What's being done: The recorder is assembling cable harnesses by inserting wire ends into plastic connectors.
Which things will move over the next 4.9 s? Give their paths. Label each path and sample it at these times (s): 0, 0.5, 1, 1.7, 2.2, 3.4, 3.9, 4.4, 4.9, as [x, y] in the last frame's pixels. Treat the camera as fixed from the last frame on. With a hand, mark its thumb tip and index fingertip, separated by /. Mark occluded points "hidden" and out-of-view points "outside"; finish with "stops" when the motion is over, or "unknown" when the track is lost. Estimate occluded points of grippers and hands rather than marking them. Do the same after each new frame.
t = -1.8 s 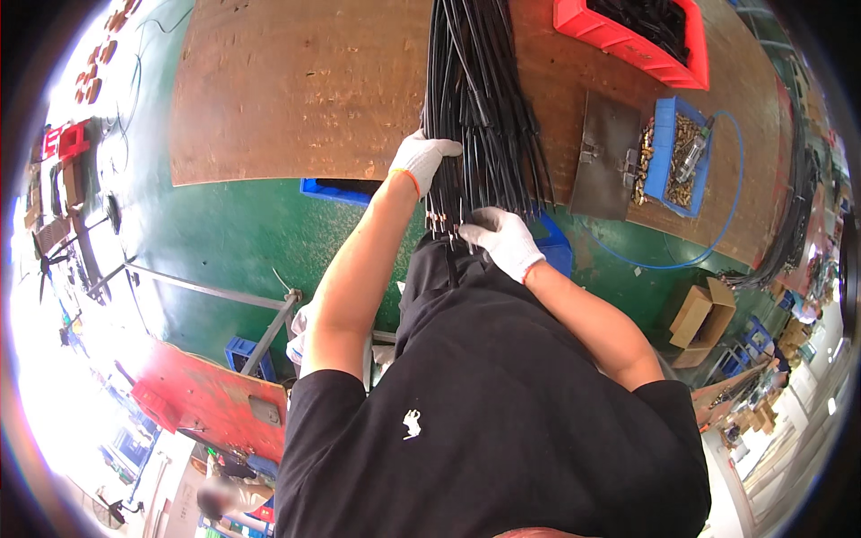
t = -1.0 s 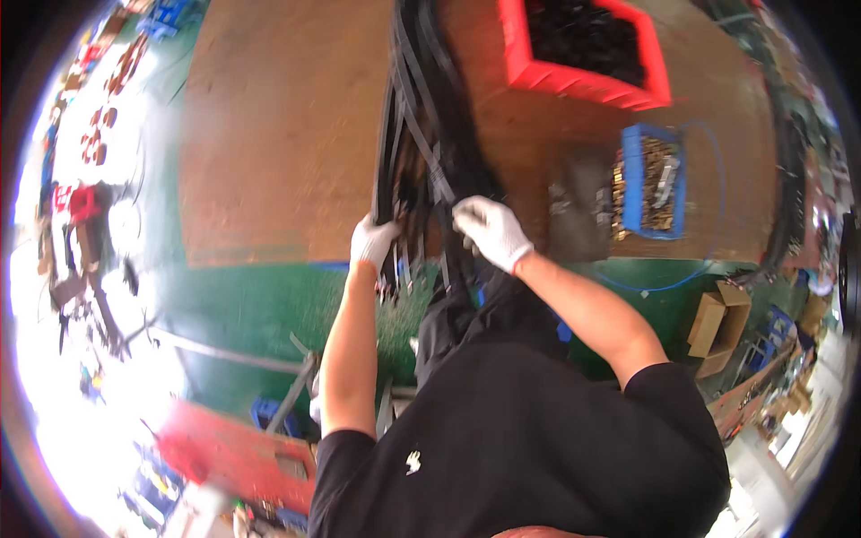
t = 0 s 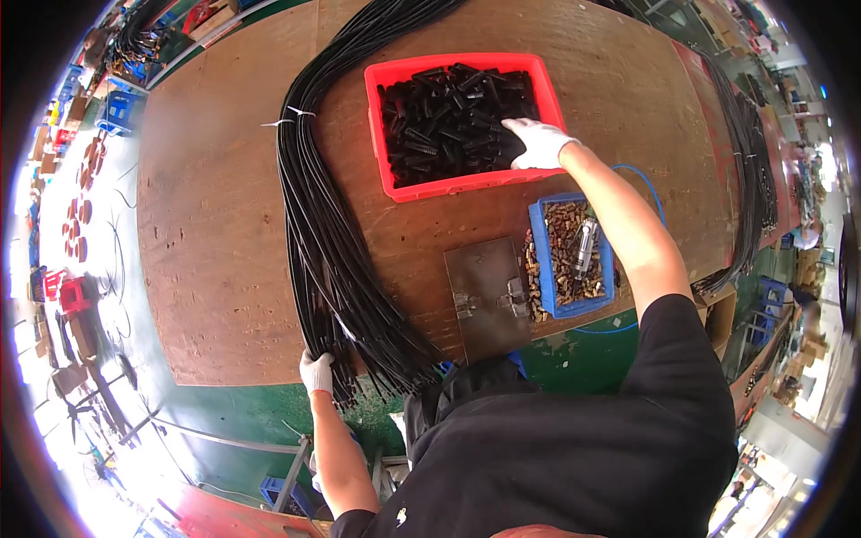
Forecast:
bundle of long black cables: [334, 276] [330, 275] [328, 275] [333, 277] [326, 296] [336, 316] [338, 309] [346, 318] [345, 321]
handful of black plastic connector sleeves: hidden [503, 141] [499, 140] [488, 154] [365, 341] [388, 365] [370, 353] [402, 390] [414, 407]
left hand: [332, 357]/[327, 346] [331, 358]/[326, 348] [330, 359]/[325, 349] [328, 359]/[326, 350] [335, 347]/[344, 356] [340, 365]/[340, 353] [344, 361]/[347, 350] [352, 358]/[355, 351] [358, 356]/[357, 354]
right hand: [520, 167]/[509, 117] [513, 164]/[501, 126] [514, 159]/[498, 128] [491, 183]/[478, 144] [387, 347]/[359, 327] [384, 372]/[385, 339] [365, 375]/[366, 335] [404, 411]/[395, 375] [416, 430]/[405, 394]

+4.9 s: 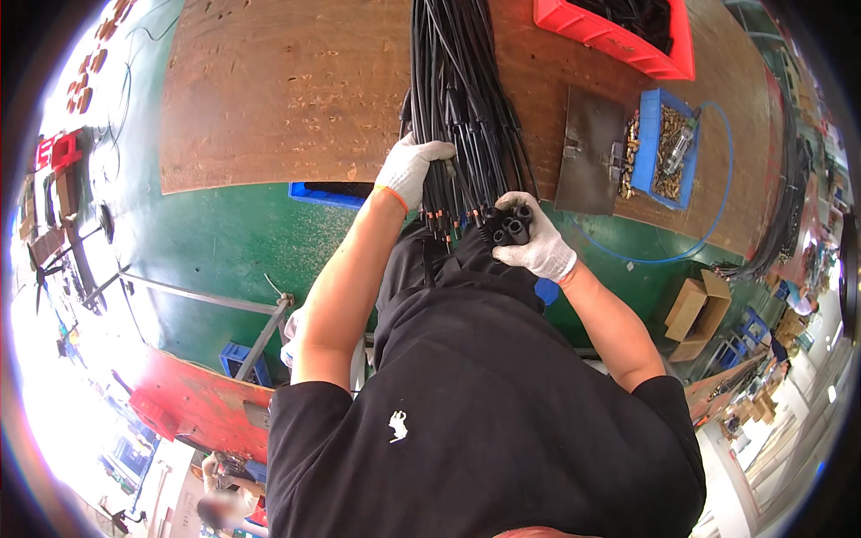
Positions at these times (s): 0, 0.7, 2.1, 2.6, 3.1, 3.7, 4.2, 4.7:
bundle of long black cables: [456, 100] [450, 94] [449, 91] [450, 91] [454, 100] [458, 98] [440, 93] [439, 87]
handful of black plastic connector sleeves: [509, 225] [465, 150] [489, 144] [468, 129] [501, 226] [502, 214] [459, 88] [484, 117]
left hand: [454, 146]/[451, 145] [437, 148]/[436, 141] [437, 139]/[441, 139] [433, 143]/[438, 145] [442, 145]/[442, 147] [455, 149]/[452, 145] [415, 146]/[413, 148] [428, 140]/[429, 144]
right hand: [500, 256]/[502, 205] [449, 171]/[468, 139] [473, 154]/[489, 125] [456, 152]/[469, 117] [490, 253]/[493, 210] [483, 231]/[493, 201] [436, 101]/[462, 84] [452, 118]/[472, 105]

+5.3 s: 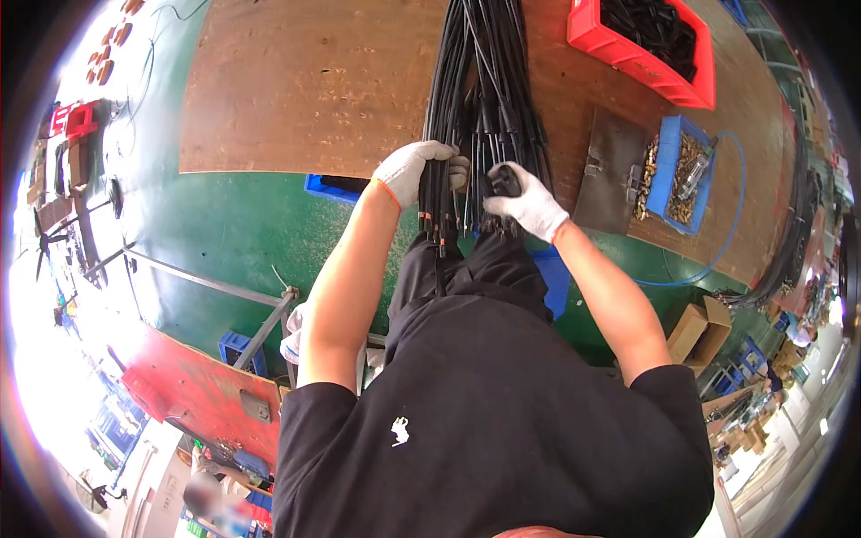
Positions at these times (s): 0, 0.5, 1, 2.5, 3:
handful of black plastic connector sleeves: [503, 182] [513, 239] [512, 257] [497, 143] [504, 192]
left hand: [454, 147]/[461, 155] [470, 159]/[469, 159] [479, 160]/[478, 155] [465, 152]/[470, 154] [452, 156]/[453, 158]
right hand: [491, 205]/[494, 181] [502, 262]/[502, 236] [503, 280]/[502, 255] [484, 142]/[490, 140] [486, 211]/[493, 195]

